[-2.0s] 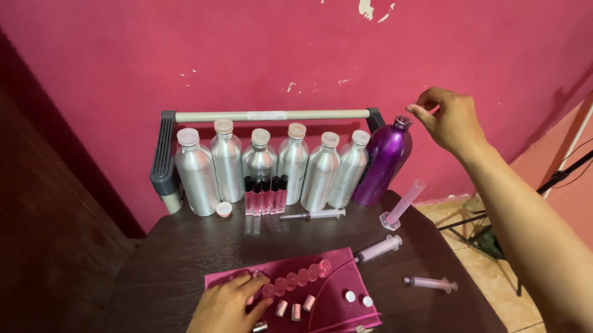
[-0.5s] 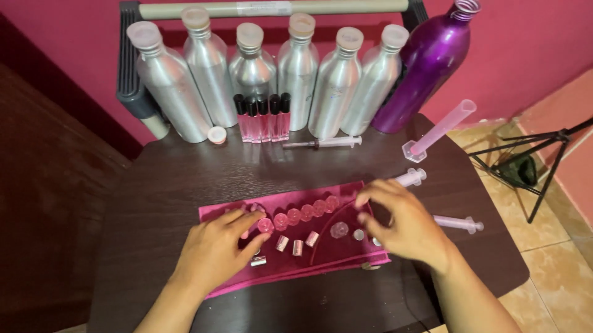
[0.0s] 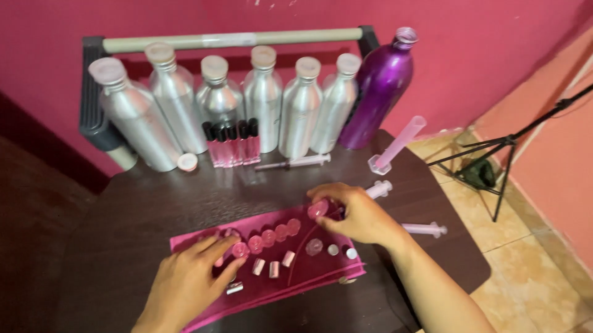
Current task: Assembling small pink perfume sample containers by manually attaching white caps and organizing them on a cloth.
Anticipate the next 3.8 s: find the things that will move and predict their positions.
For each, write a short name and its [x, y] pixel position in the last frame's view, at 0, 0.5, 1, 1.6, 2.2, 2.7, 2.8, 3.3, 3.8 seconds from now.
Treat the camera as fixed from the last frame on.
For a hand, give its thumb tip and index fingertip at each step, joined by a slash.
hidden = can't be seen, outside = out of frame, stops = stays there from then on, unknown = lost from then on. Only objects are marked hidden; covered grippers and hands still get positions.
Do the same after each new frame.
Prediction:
small faceted glass perfume bottle: [318, 209] [446, 133] [435, 131] [443, 122] stops
right hand: [320, 219]/[312, 201] [441, 139]/[458, 134] [430, 138]/[441, 127] [439, 129]/[444, 114] [436, 128]/[438, 110] stops

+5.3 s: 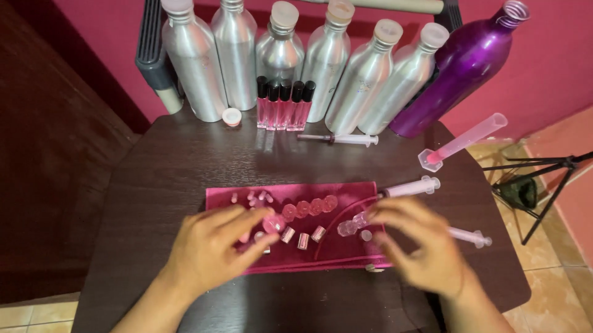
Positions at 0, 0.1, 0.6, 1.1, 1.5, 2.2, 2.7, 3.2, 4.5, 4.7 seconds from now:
small faceted glass perfume bottle: [274, 224] [289, 241] [358, 227] [540, 138] [512, 134] [520, 124] [526, 122] [526, 121] [526, 115] [525, 114]
left hand: [276, 233]/[268, 214] [294, 252]/[289, 238] [300, 244]/[298, 225] [285, 226]/[285, 200] [283, 223]/[282, 201] [283, 224]/[281, 199] stops
right hand: [376, 234]/[368, 223] [334, 273]/[332, 245] [350, 238]/[377, 231] [527, 143]/[555, 141] [503, 140]/[523, 132] [519, 133]/[532, 114] [523, 130]/[558, 109] [524, 130]/[558, 109] [523, 122]/[564, 98] [520, 118]/[551, 101]

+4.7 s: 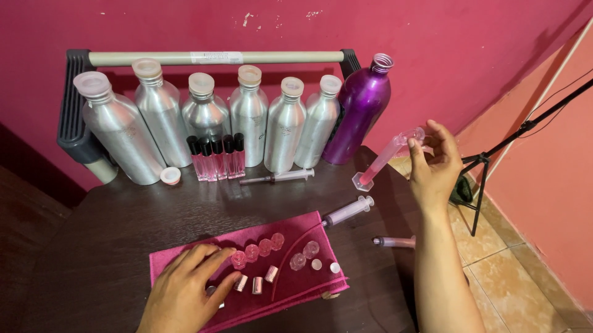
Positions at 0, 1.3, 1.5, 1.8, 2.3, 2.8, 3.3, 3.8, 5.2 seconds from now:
small faceted glass perfume bottle: [414, 135] [349, 199] [333, 215] [327, 235] [322, 245] stops
small faceted glass perfume bottle: [238, 259] [238, 259] [238, 259] [233, 267] [246, 286] [271, 322] [426, 156] [416, 149] [415, 141]
left hand: [238, 276]/[231, 251] [236, 275]/[231, 258] [236, 274]/[232, 260] [233, 272]/[229, 261] [245, 292]/[239, 290] [273, 329]/[269, 312] [257, 286]/[255, 243] [255, 283]/[249, 243] [253, 285]/[249, 246]
right hand: [411, 138]/[428, 123] [361, 207]/[342, 188] [344, 233]/[329, 211] [332, 244]/[313, 225] [333, 253]/[319, 242] outside/[268, 313] [417, 164]/[441, 156] [413, 157]/[426, 148] [415, 147]/[437, 124]

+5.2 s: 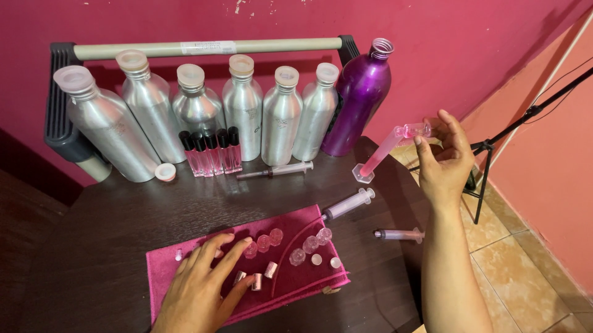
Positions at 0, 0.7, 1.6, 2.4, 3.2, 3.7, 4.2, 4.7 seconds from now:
small faceted glass perfume bottle: [417, 130] [416, 130] [316, 210] stops
small faceted glass perfume bottle: [251, 250] [251, 250] [251, 250] [251, 250] [278, 293] [391, 163] [421, 138] [416, 135]
left hand: [252, 280]/[248, 241] [253, 281]/[250, 242] [255, 283]/[253, 245] [253, 275]/[259, 250] [273, 327]/[285, 299] [266, 291]/[270, 248] [268, 287]/[270, 249] [266, 286]/[269, 246]
right hand: [417, 136]/[440, 112] [416, 134]/[433, 114] [318, 218]/[307, 205] [342, 207]/[318, 198] [281, 303]/[271, 269] [384, 171]/[403, 163] [419, 146]/[427, 134] [420, 141]/[420, 128]

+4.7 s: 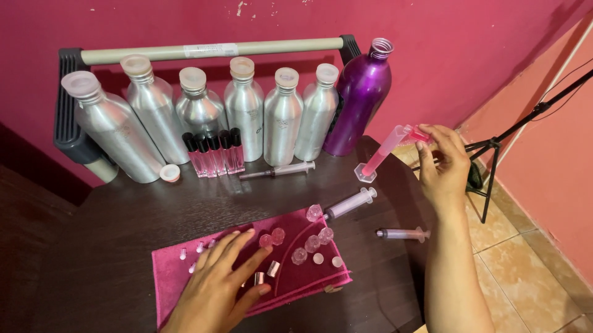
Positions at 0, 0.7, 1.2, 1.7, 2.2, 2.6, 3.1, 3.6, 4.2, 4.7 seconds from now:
small faceted glass perfume bottle: [417, 134] [420, 132] [417, 130] [417, 128] [431, 123] [356, 185] [300, 219] stops
small faceted glass perfume bottle: [266, 241] [266, 241] [266, 241] [266, 241] [266, 241] [266, 241] [266, 241] [266, 241] [265, 249] [293, 283]
left hand: [267, 286]/[270, 246] [260, 284]/[260, 246] [260, 285]/[261, 247] [260, 285]/[261, 247] [259, 281]/[260, 246] [265, 280]/[267, 243] [275, 281]/[274, 247] [278, 282]/[275, 248] [275, 289]/[279, 260] outside/[305, 298]
right hand: [421, 141]/[421, 127] [419, 137]/[435, 111] [421, 132]/[432, 110] [419, 132]/[430, 111] [439, 133]/[450, 117] [350, 192]/[353, 176] [304, 224]/[294, 217] [306, 223]/[299, 218] [318, 236]/[309, 225] [307, 292]/[282, 247]

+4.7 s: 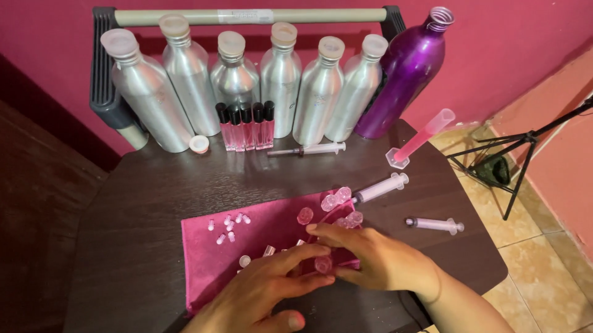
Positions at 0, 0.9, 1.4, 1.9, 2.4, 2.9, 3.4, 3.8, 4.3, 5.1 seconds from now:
small faceted glass perfume bottle: [323, 264] [466, 125] [463, 123] [463, 118] [466, 115] [463, 121] [458, 123] [479, 120] [483, 121] [465, 124]
left hand: [301, 323]/[335, 280] [302, 272]/[306, 230] [301, 272]/[304, 231] [296, 270]/[301, 231] [297, 270]/[301, 230] [295, 270]/[300, 229] stops
right hand: [333, 274]/[310, 227] [459, 134]/[479, 128] [459, 130]/[473, 120] [463, 124]/[481, 103] [462, 121]/[493, 98] [459, 128]/[476, 110] [449, 135]/[472, 112] [473, 131]/[493, 123] [485, 131]/[497, 122] [465, 133]/[479, 124]

